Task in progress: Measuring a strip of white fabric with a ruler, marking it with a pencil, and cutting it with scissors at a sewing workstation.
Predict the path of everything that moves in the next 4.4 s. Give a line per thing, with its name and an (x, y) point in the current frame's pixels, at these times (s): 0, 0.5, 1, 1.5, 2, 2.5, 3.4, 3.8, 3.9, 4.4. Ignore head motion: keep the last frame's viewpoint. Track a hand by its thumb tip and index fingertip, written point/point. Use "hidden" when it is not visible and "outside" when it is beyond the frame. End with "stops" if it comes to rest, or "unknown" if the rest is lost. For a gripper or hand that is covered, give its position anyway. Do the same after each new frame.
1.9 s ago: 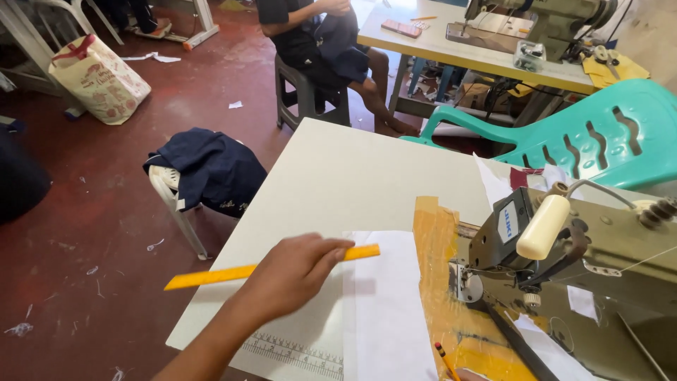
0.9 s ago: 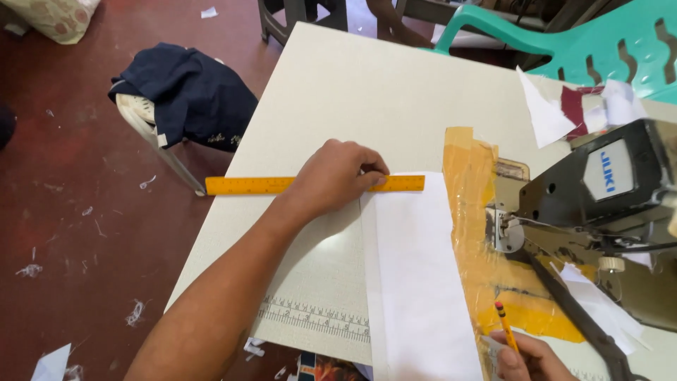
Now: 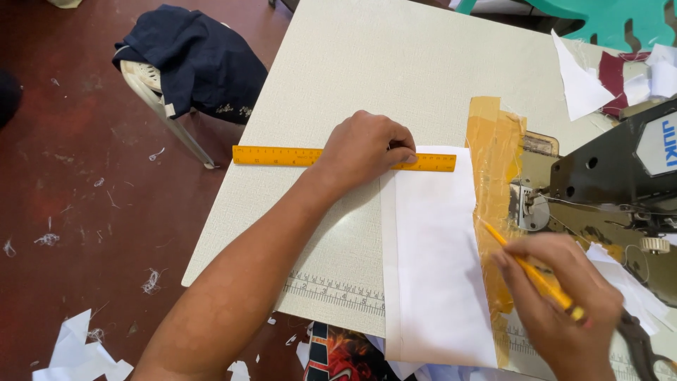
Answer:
yellow ruler: (344, 159) (341, 160) (329, 151) (324, 231) (324, 267) (321, 266) (323, 113) (310, 258) (314, 260) (320, 257)
yellow pencil: (532, 271) (486, 206) (510, 313) (537, 334) (546, 342) (495, 342) (546, 321) (540, 330) (539, 329) (535, 334)
long white fabric strip: (436, 259) (436, 259) (436, 259) (436, 259) (436, 259) (436, 259) (417, 212) (412, 222) stops
left hand: (410, 153)/(410, 154) (409, 152)/(414, 150) (400, 140)/(401, 142) (402, 218)/(405, 216) (394, 265)/(397, 266) (392, 264)/(396, 264) (378, 115)/(387, 121) (388, 245)/(386, 242) (390, 253)/(388, 253) (392, 250)/(388, 249)
right hand: (499, 256)/(509, 252) (485, 202)/(473, 184) (507, 315)/(498, 290) (520, 344)/(523, 311) (528, 359)/(538, 314) (488, 336)/(489, 325) (538, 321)/(524, 292) (532, 326)/(518, 300) (529, 326)/(516, 300) (524, 328)/(515, 303)

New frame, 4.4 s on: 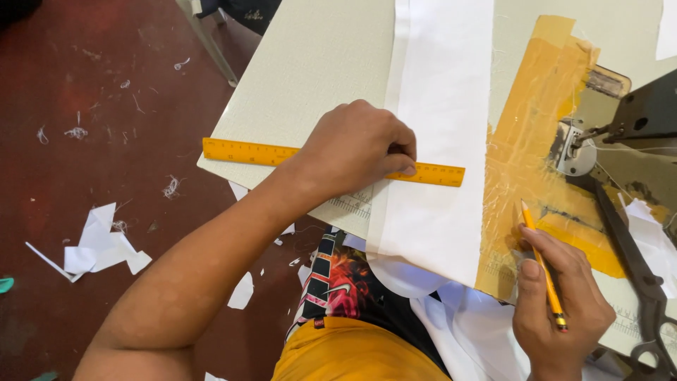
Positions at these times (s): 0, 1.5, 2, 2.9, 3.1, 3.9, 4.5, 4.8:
yellow ruler: (333, 162) (373, 39) (352, 150) (350, 149) (350, 148) (388, 127) (391, 132) (394, 133)
yellow pencil: (543, 265) (556, 278) (548, 277) (520, 213) (524, 234) (454, 325) (521, 320) (557, 247)
long white fabric strip: (436, 143) (458, 143) (459, 138) (459, 138) (459, 138) (492, 156) (487, 150) (487, 150)
left hand: (410, 166)/(405, 165) (443, 26)/(452, 33) (424, 144)/(424, 149) (429, 145)/(429, 142) (430, 146)/(427, 145) (465, 127)/(464, 132) (464, 139)/(463, 137) (468, 142)/(463, 137)
right hand: (533, 257)/(528, 235) (549, 270)/(536, 244) (541, 268)/(531, 245) (512, 201)/(508, 179) (512, 221)/(505, 208) (435, 324)/(428, 290) (503, 315)/(501, 268) (544, 237)/(547, 215)

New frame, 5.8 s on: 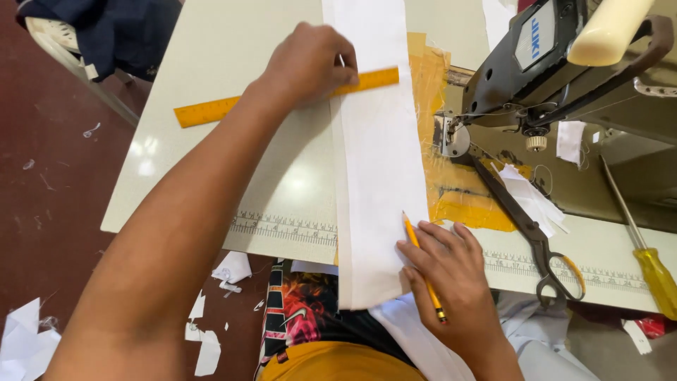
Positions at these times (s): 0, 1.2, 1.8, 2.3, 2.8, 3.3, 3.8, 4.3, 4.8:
yellow ruler: (288, 96) (291, 199) (289, 161) (292, 215) (302, 228) (301, 228) (298, 229) (406, 277) (606, 202)
yellow pencil: (424, 267) (445, 249) (444, 268) (438, 271) (459, 288) (453, 287) (477, 330) (396, 325) (613, 215)
long white fabric strip: (379, 148) (377, 163) (380, 159) (385, 150) (385, 150) (385, 150) (385, 150) (399, 144) (326, 111)
left hand: (351, 80)/(349, 80) (360, 190)/(359, 193) (352, 147)/(358, 149) (357, 207)/(357, 216) (366, 216)/(365, 225) (368, 218)/(365, 225) (376, 220)/(363, 225) (402, 288)/(386, 274) (342, 261)/(296, 242)
right hand: (412, 268)/(402, 247) (436, 240)/(434, 224) (430, 270)/(425, 249) (427, 273)/(417, 254) (447, 287)/(440, 269) (445, 276)/(443, 258) (458, 303)/(442, 306) (374, 308)/(362, 319) (577, 237)/(616, 210)

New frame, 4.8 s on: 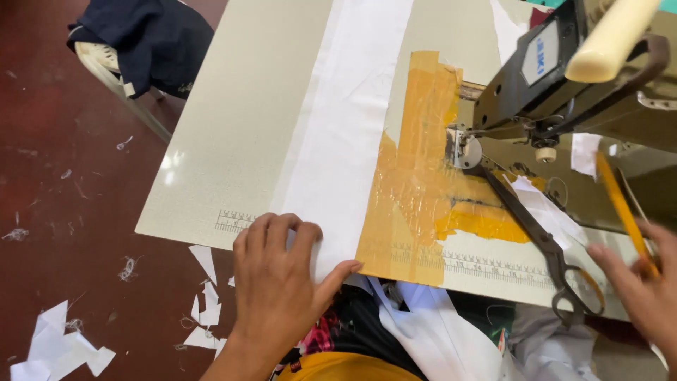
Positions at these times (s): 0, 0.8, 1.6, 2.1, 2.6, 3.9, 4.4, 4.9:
yellow ruler: (626, 215) (645, 217) stops
yellow pencil: (635, 228) (628, 175) stops
long white fabric strip: (344, 122) (331, 111) (366, 104) (366, 104) (366, 104) (337, 152) (286, 217) (361, 211)
left hand: (356, 265)/(313, 244) (320, 257)/(291, 230) (499, 149)/(472, 127) (457, 146)/(451, 151) (463, 134)/(456, 136) (224, 341)/(253, 305) (106, 42)/outside (405, 231)/(393, 163)
right hand: (597, 249)/(638, 223) (475, 159)/(484, 137) (482, 148)/(481, 145) (475, 156)/(483, 168) (483, 182)/(481, 184) (368, 209)/(345, 154) (360, 369)/(362, 335) unknown

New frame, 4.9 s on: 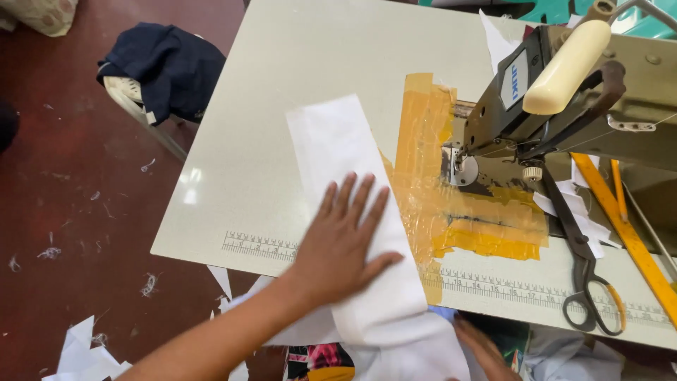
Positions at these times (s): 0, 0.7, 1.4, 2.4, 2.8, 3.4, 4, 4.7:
long white fabric strip: (360, 233) (366, 266) (365, 258) (428, 245) (429, 233) (431, 228) (433, 227) (425, 233)
left hand: (402, 252)/(388, 186) (368, 154)/(375, 159) (371, 170)/(374, 147) (447, 218)/(462, 175) (444, 213)/(460, 166) (445, 214)/(459, 163) (446, 209)/(459, 161) (448, 215)/(463, 191)

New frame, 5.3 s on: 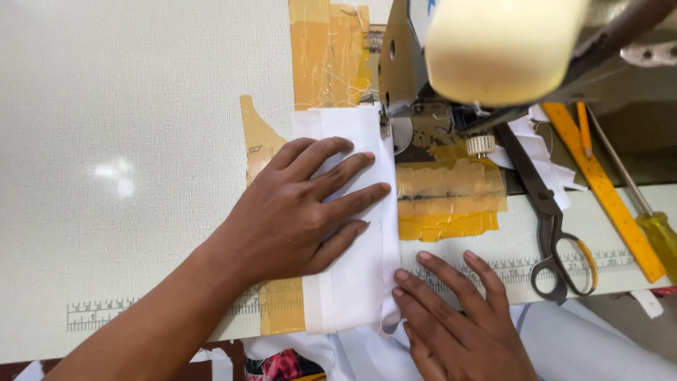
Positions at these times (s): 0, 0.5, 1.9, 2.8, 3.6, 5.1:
long white fabric strip: (351, 233) (348, 212) (341, 260) (341, 213) (346, 221) (343, 183)
left hand: (367, 221)/(385, 186) (365, 179)/(377, 145) (367, 313)/(383, 273) (367, 275)/(384, 222) (376, 287)/(390, 243) (365, 241)/(386, 188)
right hand: (413, 322)/(395, 298) (419, 270)/(390, 245) (391, 348)/(406, 344) (400, 338)/(388, 306) (403, 341)/(420, 322) (414, 282)/(391, 260)

